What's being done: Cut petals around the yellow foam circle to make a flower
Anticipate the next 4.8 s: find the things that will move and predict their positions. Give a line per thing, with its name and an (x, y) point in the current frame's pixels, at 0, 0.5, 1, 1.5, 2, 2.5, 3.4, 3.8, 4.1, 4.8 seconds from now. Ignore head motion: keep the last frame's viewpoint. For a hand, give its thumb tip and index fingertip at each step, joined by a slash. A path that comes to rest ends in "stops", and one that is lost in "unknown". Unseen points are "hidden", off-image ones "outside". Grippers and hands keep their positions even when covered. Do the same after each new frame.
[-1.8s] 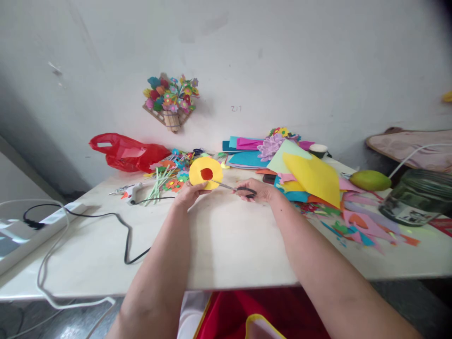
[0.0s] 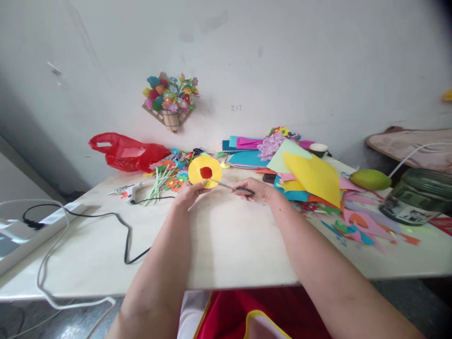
black-handled scissors: (234, 188) (235, 189) (234, 187) (232, 186) (225, 184) (225, 183) (225, 183) (227, 181) (232, 175) (235, 174)
right hand: (234, 194)/(232, 195) (234, 194)/(232, 196) (234, 192)/(233, 194) (226, 193)/(227, 191) (221, 193)/(225, 188) (220, 192)/(224, 185) (220, 191)/(223, 185) (223, 188)/(225, 184) (225, 181)/(228, 175) (226, 176)/(230, 171)

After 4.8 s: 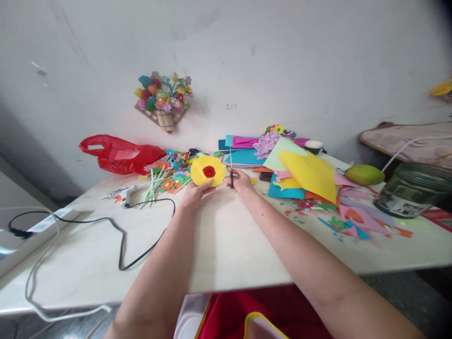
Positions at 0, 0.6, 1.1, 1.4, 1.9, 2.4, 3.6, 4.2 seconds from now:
yellow foam circle with red center: (208, 171) (211, 172) (212, 173) (208, 173) (210, 173) (211, 175) (198, 168) (200, 169)
black-handled scissors: (232, 173) (230, 174) (229, 175) (231, 174) (236, 172) (234, 172) (233, 182) (230, 188)
left hand: (212, 182)/(211, 176) (213, 183)/(213, 177) (215, 185)/(214, 179) (212, 183)/(211, 178) (211, 183)/(212, 179) (212, 184)/(213, 180) (197, 177)/(197, 173) (198, 179)/(200, 176)
right hand: (223, 176)/(227, 171) (226, 181)/(226, 173) (226, 183)/(226, 175) (228, 183)/(229, 175) (229, 176)/(232, 170) (228, 178)/(230, 170) (231, 180)/(230, 187) (226, 191)/(229, 196)

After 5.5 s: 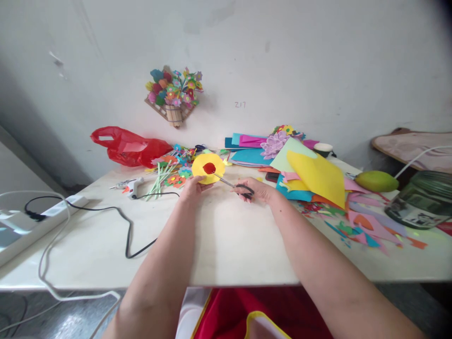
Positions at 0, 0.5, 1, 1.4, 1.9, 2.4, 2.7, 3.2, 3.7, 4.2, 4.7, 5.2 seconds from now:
black-handled scissors: (235, 187) (235, 187) (235, 187) (235, 187) (235, 187) (235, 187) (235, 187) (235, 186) (235, 186) (235, 185) (228, 182) (228, 180)
right hand: (232, 190)/(237, 195) (232, 190)/(235, 195) (232, 191)/(236, 195) (232, 191)/(238, 195) (232, 191)/(235, 195) (232, 191)/(234, 195) (232, 192)/(234, 195) (233, 192)/(233, 195) (231, 189)/(234, 194) (229, 187)/(232, 192) (223, 189)/(228, 187) (223, 187)/(228, 185)

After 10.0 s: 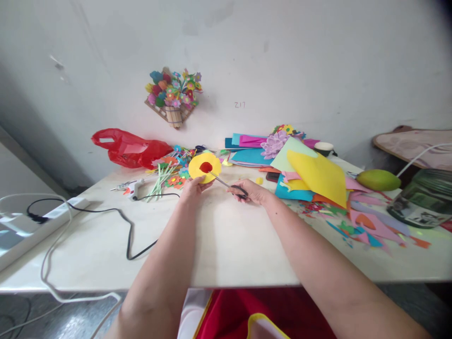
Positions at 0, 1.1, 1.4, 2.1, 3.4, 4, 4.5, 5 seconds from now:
left hand: (205, 177)/(206, 172) (204, 177)/(204, 170) (203, 177)/(204, 170) (205, 176)/(204, 169) (201, 169)/(199, 165) stops
right hand: (227, 191)/(230, 195) (227, 191)/(231, 196) (227, 191)/(230, 196) (228, 192)/(229, 196) (220, 193)/(222, 190) stops

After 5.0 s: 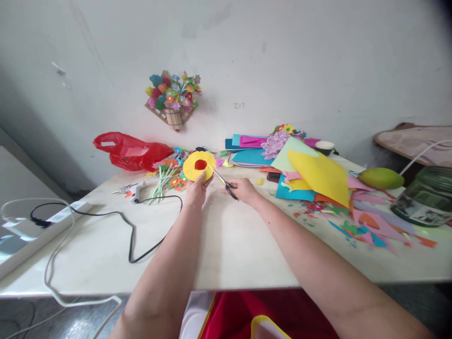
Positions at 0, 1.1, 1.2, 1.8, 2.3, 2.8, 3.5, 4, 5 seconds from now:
yellow foam circle with red center: (200, 166) (198, 165) (199, 165) (212, 168) (215, 170) (217, 171) (210, 169) (206, 167) (207, 166)
black-handled scissors: (226, 184) (233, 178) (234, 177) (236, 173) (234, 174) (232, 174) (239, 176) (240, 179) (235, 190)
left hand: (206, 172)/(201, 165) (205, 172)/(201, 166) (206, 172)/(202, 166) (215, 177)/(215, 171) (217, 178)/(216, 174) (219, 179)/(218, 175) (213, 177)/(212, 177) (208, 174)/(208, 173) (206, 176)/(207, 173)

